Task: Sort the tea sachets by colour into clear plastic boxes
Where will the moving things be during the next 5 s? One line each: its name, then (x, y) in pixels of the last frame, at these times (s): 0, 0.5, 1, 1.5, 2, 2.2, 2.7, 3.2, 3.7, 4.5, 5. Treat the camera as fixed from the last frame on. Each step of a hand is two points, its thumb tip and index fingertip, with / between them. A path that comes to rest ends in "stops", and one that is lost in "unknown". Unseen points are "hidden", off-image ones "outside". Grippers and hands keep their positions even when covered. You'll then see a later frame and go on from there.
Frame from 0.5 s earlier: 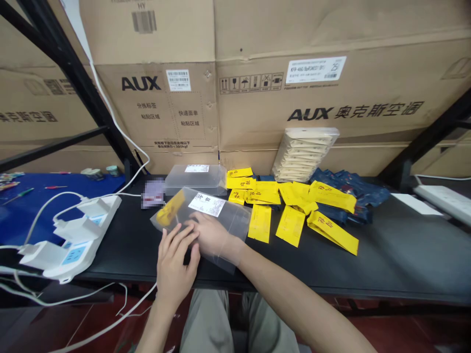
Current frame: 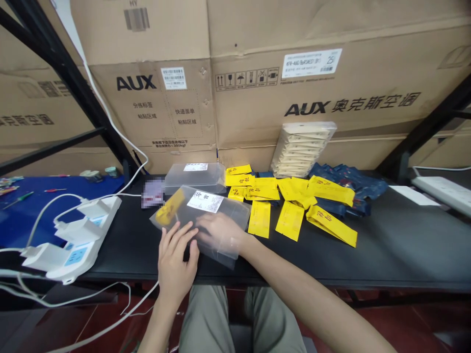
yellow tea sachet: (259, 219) (261, 216) (261, 216) (264, 213) (267, 221) (265, 227) (254, 242) (227, 232) (213, 228) (198, 225) (196, 223)
right hand: (197, 233)/(196, 228) (250, 228)/(250, 215) (258, 226)/(260, 224) (268, 219)/(261, 214) (270, 216)/(271, 212) (270, 219)/(269, 219) (261, 232)/(258, 230) (234, 231)/(239, 231) (225, 241)/(222, 242) (210, 231)/(198, 218) (202, 227)/(192, 223)

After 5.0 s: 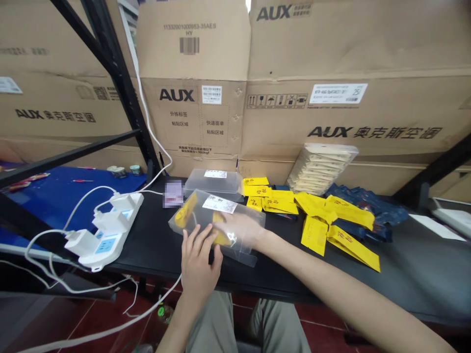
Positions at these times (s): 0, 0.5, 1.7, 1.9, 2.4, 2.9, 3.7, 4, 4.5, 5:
yellow tea sachet: (219, 228) (207, 219) (196, 212) (194, 211) stops
yellow tea sachet: (280, 206) (280, 206) (280, 206) (280, 206) (280, 206) (280, 206) (278, 209) (282, 206) (291, 244) (249, 242)
right hand: (222, 233)/(212, 227) (215, 226)/(208, 211) unknown

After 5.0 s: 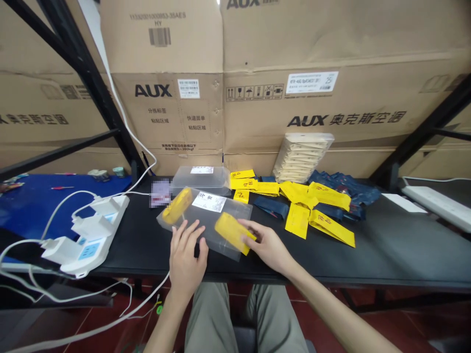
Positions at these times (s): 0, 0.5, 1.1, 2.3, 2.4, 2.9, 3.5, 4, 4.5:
yellow tea sachet: (235, 232) (220, 229) (216, 232) (203, 213) (201, 212) (188, 205) (183, 204) stops
right hand: (242, 236)/(237, 222) (226, 237)/(219, 221) (220, 246)/(220, 234) (220, 213)/(215, 207) (217, 210)/(213, 200) (202, 204)/(204, 195) (204, 202)/(205, 195) (193, 222)/(186, 207) (196, 226)/(188, 210)

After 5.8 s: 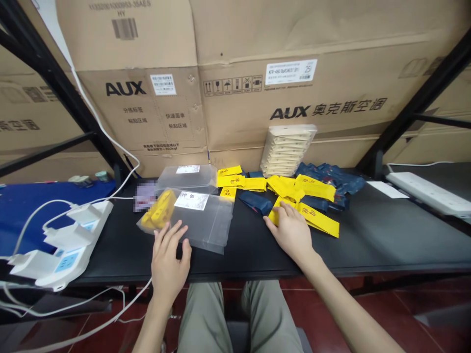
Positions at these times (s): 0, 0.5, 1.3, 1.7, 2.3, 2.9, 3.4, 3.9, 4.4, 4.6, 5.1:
yellow tea sachet: (277, 213) (279, 200) (238, 225) (238, 220) (212, 234) (196, 233) (176, 219) (178, 215) (170, 214) (170, 207) (170, 210)
right hand: (267, 216)/(275, 209) (302, 195)/(300, 200) (239, 233)/(242, 220) (243, 223)/(242, 214) (222, 228)/(224, 227) (208, 238)/(206, 233) (189, 244)/(179, 228) (187, 227)/(190, 224) (187, 225)/(182, 220) (185, 229)/(175, 221) (185, 228)/(177, 219)

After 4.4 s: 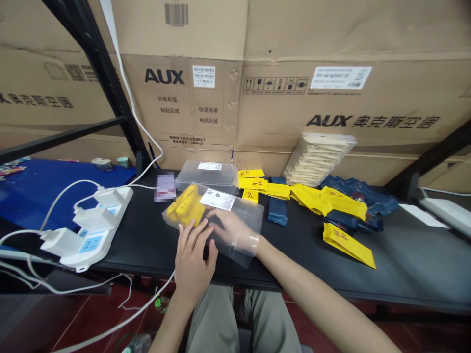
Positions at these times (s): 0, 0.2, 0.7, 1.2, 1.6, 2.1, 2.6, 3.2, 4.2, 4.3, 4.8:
yellow tea sachet: (350, 245) (350, 245) (350, 245) (350, 245) (372, 252) (322, 234) (281, 233) (259, 242) (217, 219) (217, 218) (221, 212)
right hand: (211, 224)/(205, 218) (208, 228)/(198, 218) (209, 227)/(200, 216) (243, 221)/(238, 220) (308, 228)/(309, 220) (307, 230)/(304, 215) (269, 231)/(262, 220) (247, 250)/(247, 226) (216, 225)/(209, 214) (215, 223)/(211, 216) (223, 217)/(214, 213)

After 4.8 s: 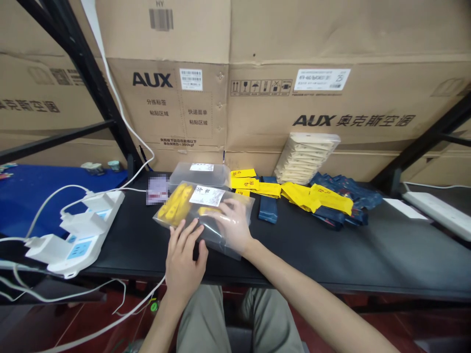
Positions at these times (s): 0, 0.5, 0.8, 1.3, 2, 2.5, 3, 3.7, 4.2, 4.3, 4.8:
yellow tea sachet: (210, 212) (207, 208) (208, 216) (194, 213) stops
yellow tea sachet: (299, 195) (299, 195) (299, 195) (299, 195) (299, 195) (299, 195) (299, 195) (298, 191) (301, 193) (293, 200) (274, 236)
right hand: (214, 217)/(205, 214) (220, 214)/(213, 210) (225, 214)/(219, 208) (206, 209)/(215, 201) (198, 238)/(192, 216) (197, 236)/(193, 216) (216, 229)/(212, 225) (293, 200)/(298, 193) (307, 198)/(311, 201) (302, 203)/(307, 205) (283, 226)/(279, 216)

